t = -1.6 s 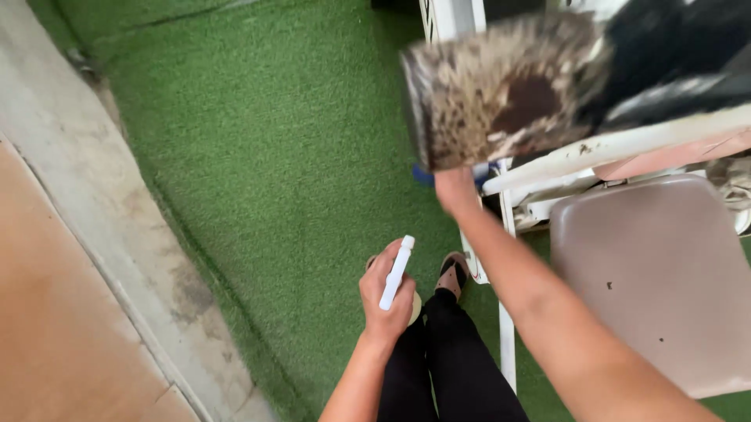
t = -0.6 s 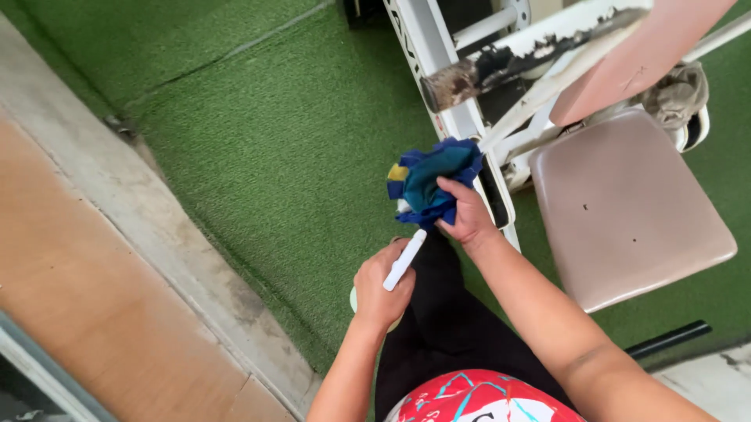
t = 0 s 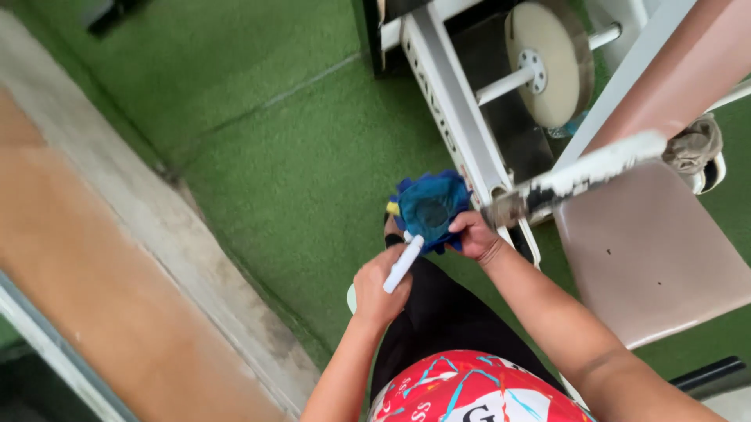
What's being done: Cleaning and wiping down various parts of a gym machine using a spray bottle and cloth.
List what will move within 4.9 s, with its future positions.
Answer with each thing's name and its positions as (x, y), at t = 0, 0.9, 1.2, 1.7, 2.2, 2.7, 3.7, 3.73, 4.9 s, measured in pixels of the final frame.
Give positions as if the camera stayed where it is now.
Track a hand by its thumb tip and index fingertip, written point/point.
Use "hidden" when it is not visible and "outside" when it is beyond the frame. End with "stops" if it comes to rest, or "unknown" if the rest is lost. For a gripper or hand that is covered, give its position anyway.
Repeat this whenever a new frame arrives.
spray bottle with white trigger head: (388, 281) (373, 177) (361, 139) (356, 61) (390, 68) (408, 81) (404, 65) stops
blue cleaning cloth: (429, 211) (433, 132) (424, 114) (432, 96) (430, 135) (512, 152) (489, 133) (493, 143) (491, 141)
left hand: (402, 269)/(408, 250) (393, 169)/(407, 150) (382, 140)/(398, 125) (373, 65)/(394, 58) (404, 74)/(423, 69) (417, 83)/(437, 79) (412, 69)/(430, 66) (413, 69)/(431, 66) (414, 58)/(429, 54)
right hand: (456, 228)/(418, 194) (447, 129)/(423, 115) (429, 115)/(416, 101) (441, 94)/(440, 88) (430, 136)/(437, 133) (500, 162)/(519, 155) (477, 149)/(502, 133) (479, 152)/(506, 142) (477, 147)/(503, 142)

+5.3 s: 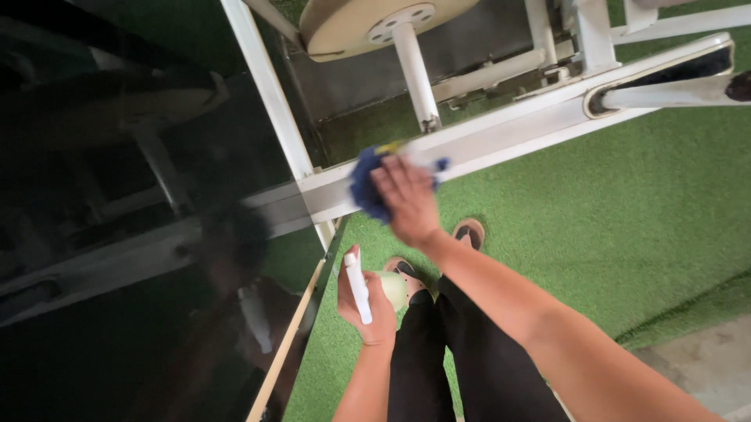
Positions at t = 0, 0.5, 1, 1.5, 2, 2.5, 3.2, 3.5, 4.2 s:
spray bottle with white trigger head: (368, 290) (378, 282) (446, 258) (414, 294) (422, 294) (393, 312) (410, 313) (440, 312) outside
blue cleaning cloth: (381, 179) (347, 171) (544, 104) (387, 180) (497, 113) (418, 140) (465, 152) (557, 124) outside
left hand: (363, 274)/(355, 252) (373, 264)/(365, 241) (445, 237)/(442, 211) (413, 277)/(402, 251) (422, 275)/(414, 248) (393, 295)/(381, 268) (413, 294)/(401, 265) (449, 288)/(438, 258) outside
right hand: (390, 206)/(378, 169) (362, 183)/(350, 155) (537, 134)/(546, 89) (399, 202)/(382, 167) (509, 144)/(503, 91) (410, 162)/(428, 118) (496, 179)/(453, 157) (555, 169)/(558, 115) outside/(722, 240)

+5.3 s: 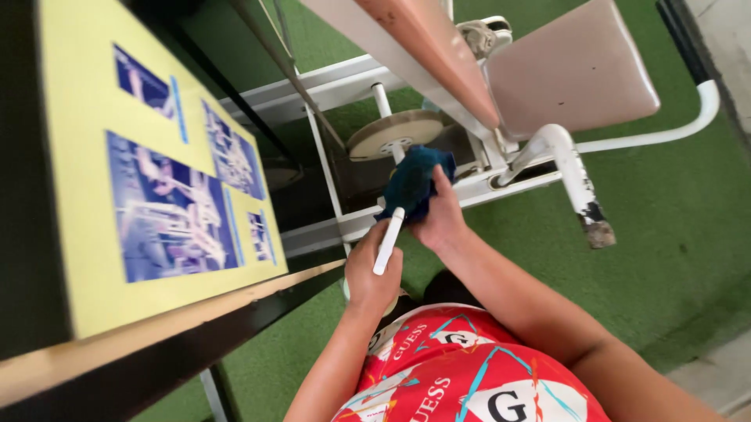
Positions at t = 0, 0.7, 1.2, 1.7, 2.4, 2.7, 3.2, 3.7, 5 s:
spray bottle with white trigger head: (383, 258) (357, 216) (334, 215) (347, 204) (355, 199) (348, 205) (349, 198) (352, 166) (348, 212)
blue cleaning cloth: (415, 184) (416, 101) (272, 39) (230, 6) (362, 97) (298, 45) hidden hidden outside
left hand: (392, 248)/(390, 222) (364, 202)/(356, 177) (340, 202)/(328, 176) (353, 190)/(341, 161) (361, 186)/(354, 158) (355, 193)/(343, 166) (356, 184)/(343, 158) (354, 150)/(340, 123) (353, 198)/(341, 172)
right hand: (437, 166)/(405, 166) (400, 92)/(418, 85) (299, 76)/(263, 16) (280, 54)/outside (378, 119)/(371, 85) (310, 80)/(281, 41) outside outside outside

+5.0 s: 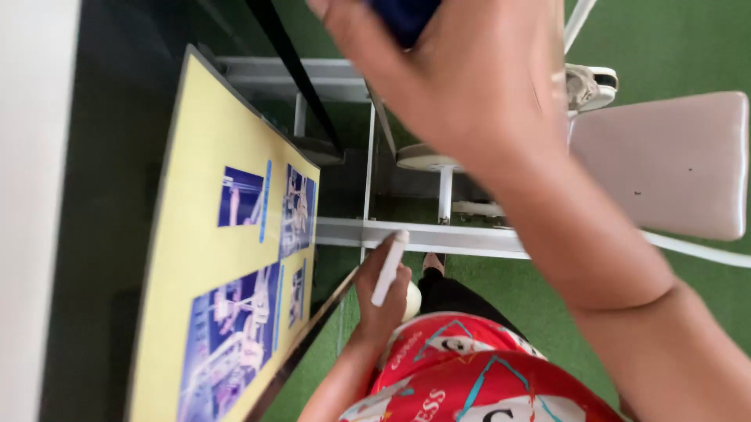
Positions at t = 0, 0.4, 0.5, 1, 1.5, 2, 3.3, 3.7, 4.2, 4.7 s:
spray bottle with white trigger head: (391, 281) (378, 305) (376, 303) (382, 291) (420, 277) (424, 259) (381, 325) (384, 354) (405, 382) outside
blue cleaning cloth: (401, 16) (383, 62) (401, 58) (473, 149) (507, 204) (476, 163) (478, 202) (473, 282) (459, 316) (433, 350)
left hand: (401, 267)/(398, 236) (392, 296)/(397, 264) (389, 296)/(395, 265) (398, 281)/(403, 252) (444, 263)/(446, 240) (439, 249)/(442, 222) (400, 309)/(398, 280) (412, 346)/(409, 322) (421, 370)/(422, 356) outside/(413, 411)
right hand: (341, 23)/(373, 2) (374, 92)/(372, 48) (385, 86)/(374, 66) (476, 170)/(480, 141) (520, 202)/(520, 195) (505, 160)/(501, 149) (524, 227)/(497, 186) (474, 282)/(464, 262) (487, 312)/(451, 287) (450, 344)/(427, 327)

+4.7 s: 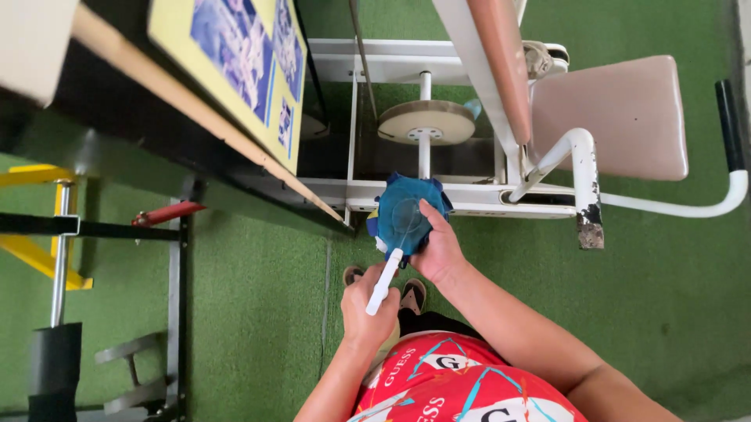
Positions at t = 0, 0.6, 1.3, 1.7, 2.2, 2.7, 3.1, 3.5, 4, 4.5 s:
spray bottle with white trigger head: (379, 298) (289, 325) (177, 320) (176, 316) (170, 312) (166, 308) (165, 307) (163, 299) (183, 288) (217, 287)
blue cleaning cloth: (407, 216) (317, 172) (259, 184) (206, 169) (192, 162) (233, 215) (230, 189) outside outside (232, 201)
left hand: (390, 289)/(390, 267) (298, 313)/(297, 276) (190, 309)/(196, 274) (189, 307)/(199, 274) (184, 304)/(195, 273) (180, 301)/(194, 268) (179, 299)/(194, 269) (174, 294)/(190, 262) (194, 284)/(211, 253) (228, 275)/(235, 244)
right hand: (421, 202)/(401, 200) (305, 199)/(314, 167) (253, 211)/(240, 184) (204, 195)/(166, 173) (190, 201)/(156, 173) (240, 224)/(211, 212) (216, 199)/(196, 185) (2, 116)/outside (72, 126)/(16, 85) (247, 215)/(206, 214)

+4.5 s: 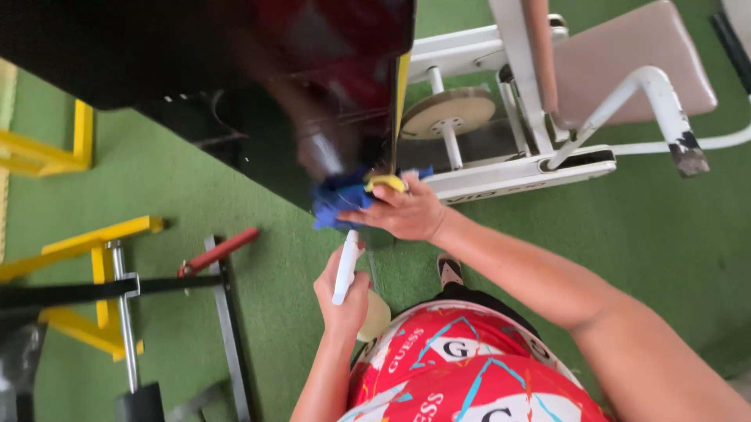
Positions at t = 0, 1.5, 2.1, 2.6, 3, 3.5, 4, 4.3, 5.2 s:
spray bottle with white trigger head: (351, 287) (422, 300) (427, 290) (432, 267) (433, 250) (443, 241) (444, 244) (435, 257) (429, 255)
blue cleaning cloth: (356, 196) hidden (408, 55) (363, 2) (401, 87) (377, 10) (383, 43) (385, 48) (474, 159)
left hand: (358, 274)/(357, 242) (422, 286)/(406, 257) (428, 276)/(414, 246) (435, 254)/(422, 221) (438, 235)/(426, 205) (444, 224)/(431, 198) (450, 221)/(439, 204) (442, 230)/(431, 212) (441, 227)/(431, 213)
right hand: (370, 208)/(335, 213) (384, 37)/outside (399, 81)/(412, 24) outside (409, 118)/(403, 69) (373, 9)/(358, 11) (391, 71)/(386, 26) (377, 47)/(370, 68) (485, 146)/(458, 144)

